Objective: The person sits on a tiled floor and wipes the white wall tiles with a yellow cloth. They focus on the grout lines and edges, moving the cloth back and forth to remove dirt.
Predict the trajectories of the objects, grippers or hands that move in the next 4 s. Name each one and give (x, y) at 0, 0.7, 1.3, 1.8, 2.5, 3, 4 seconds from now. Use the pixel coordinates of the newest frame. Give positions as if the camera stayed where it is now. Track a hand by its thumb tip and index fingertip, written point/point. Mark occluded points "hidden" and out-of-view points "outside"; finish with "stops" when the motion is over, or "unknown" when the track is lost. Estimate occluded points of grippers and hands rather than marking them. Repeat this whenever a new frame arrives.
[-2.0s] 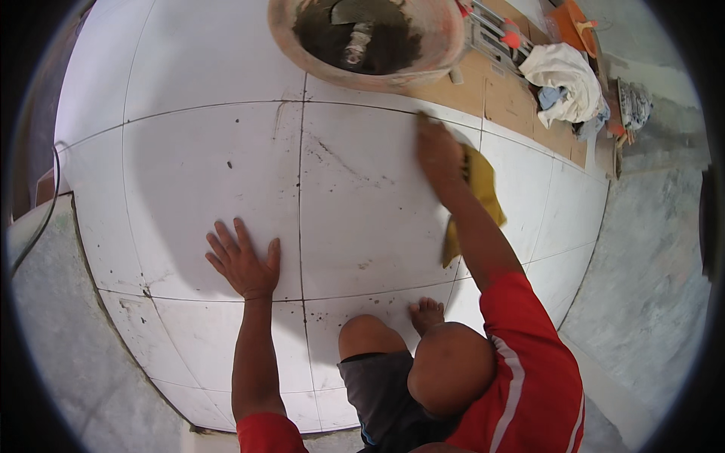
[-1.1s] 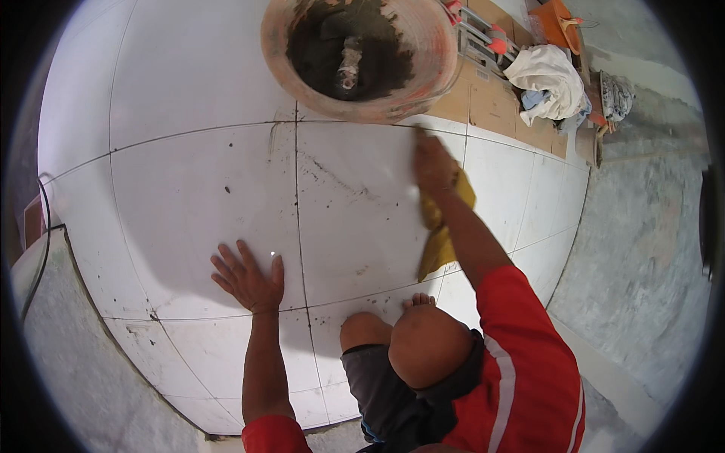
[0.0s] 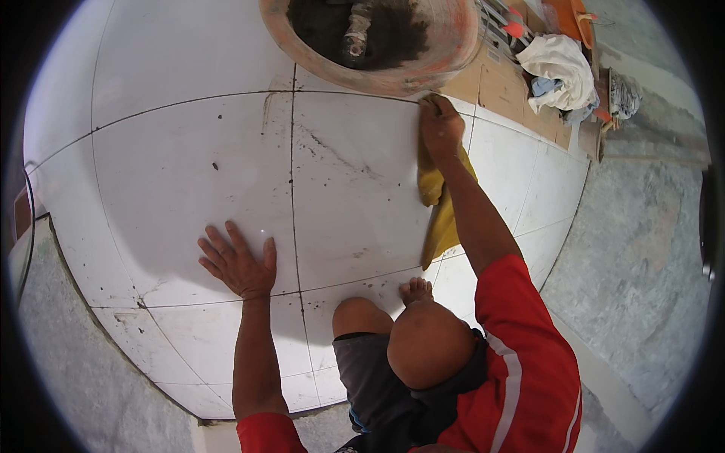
yellow cloth: (437, 190) (428, 164) (382, 157) (369, 178) (367, 164) (368, 149) (353, 162)
right hand: (428, 103)/(432, 100) (344, 109)/(339, 99) (309, 102)/(301, 86) (302, 116)/(294, 105) (304, 109)/(291, 93) (288, 117)/(273, 108) (281, 86)/(290, 74)

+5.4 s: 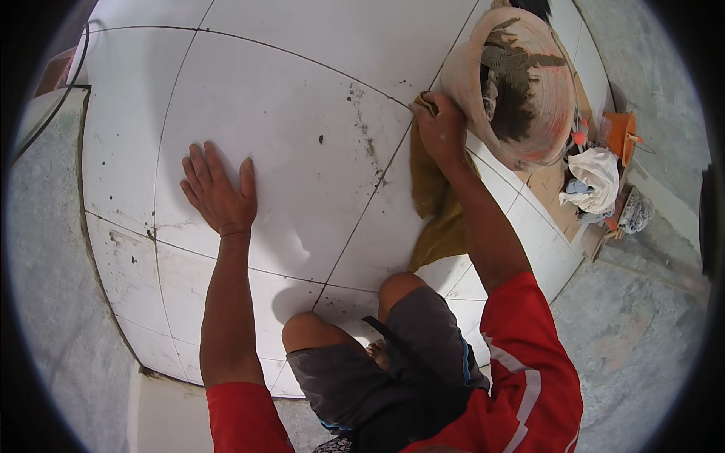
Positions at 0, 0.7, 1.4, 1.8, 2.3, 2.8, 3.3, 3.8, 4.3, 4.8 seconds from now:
yellow cloth: (433, 197) (424, 190) (403, 137) (359, 70) (319, 66) (240, 61) (176, 80) (155, 124) (166, 127) (178, 130)
right hand: (414, 106)/(422, 97) (400, 95)/(408, 86) (349, 61)/(346, 48) (248, 46)/(237, 39) (224, 54)/(216, 49) (161, 86)/(148, 80) (108, 101)/(109, 97) (89, 127)/(93, 124) (91, 123)/(94, 117) (98, 150)/(100, 142)

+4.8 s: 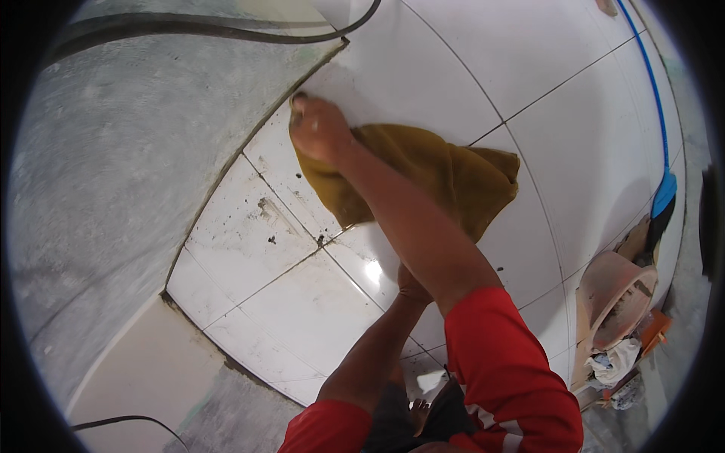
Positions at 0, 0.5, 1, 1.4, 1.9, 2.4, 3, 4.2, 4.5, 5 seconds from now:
yellow cloth: (410, 170) (427, 163) (435, 149) (422, 147) (422, 148) (434, 148) (432, 147) (432, 142) (407, 151) (407, 167)
left hand: (449, 267)/(446, 246) (463, 263)/(457, 233) (421, 270)/(409, 241) (279, 257)/(249, 252) stops
right hand: (304, 106)/(308, 98) (329, 100)/(333, 88) (339, 83)/(341, 66) (376, 58)/(381, 48) (363, 79)/(356, 62) (369, 71)/(360, 51) (373, 69)/(369, 53) (354, 80)/(347, 59) (324, 109)/(321, 91) (307, 120)/(308, 102)

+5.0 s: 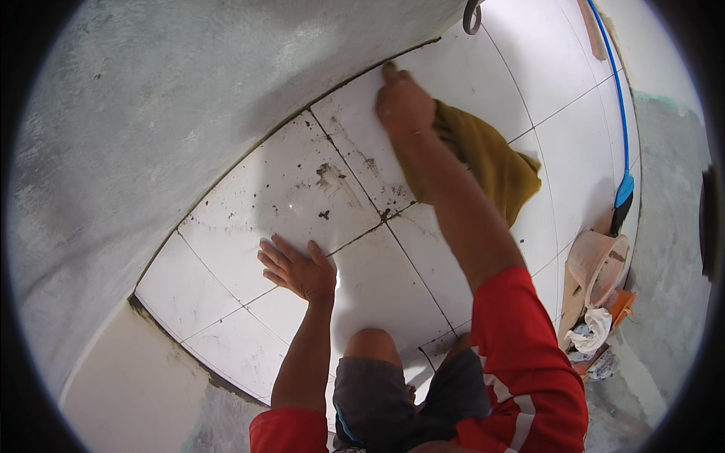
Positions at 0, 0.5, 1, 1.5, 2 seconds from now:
yellow cloth: (467, 153) (427, 165) (421, 170) (465, 145) (471, 143)
right hand: (377, 97)/(375, 82) (310, 144)/(306, 129) (313, 152)/(299, 134) (441, 68)/(437, 55) (449, 63)/(444, 52)

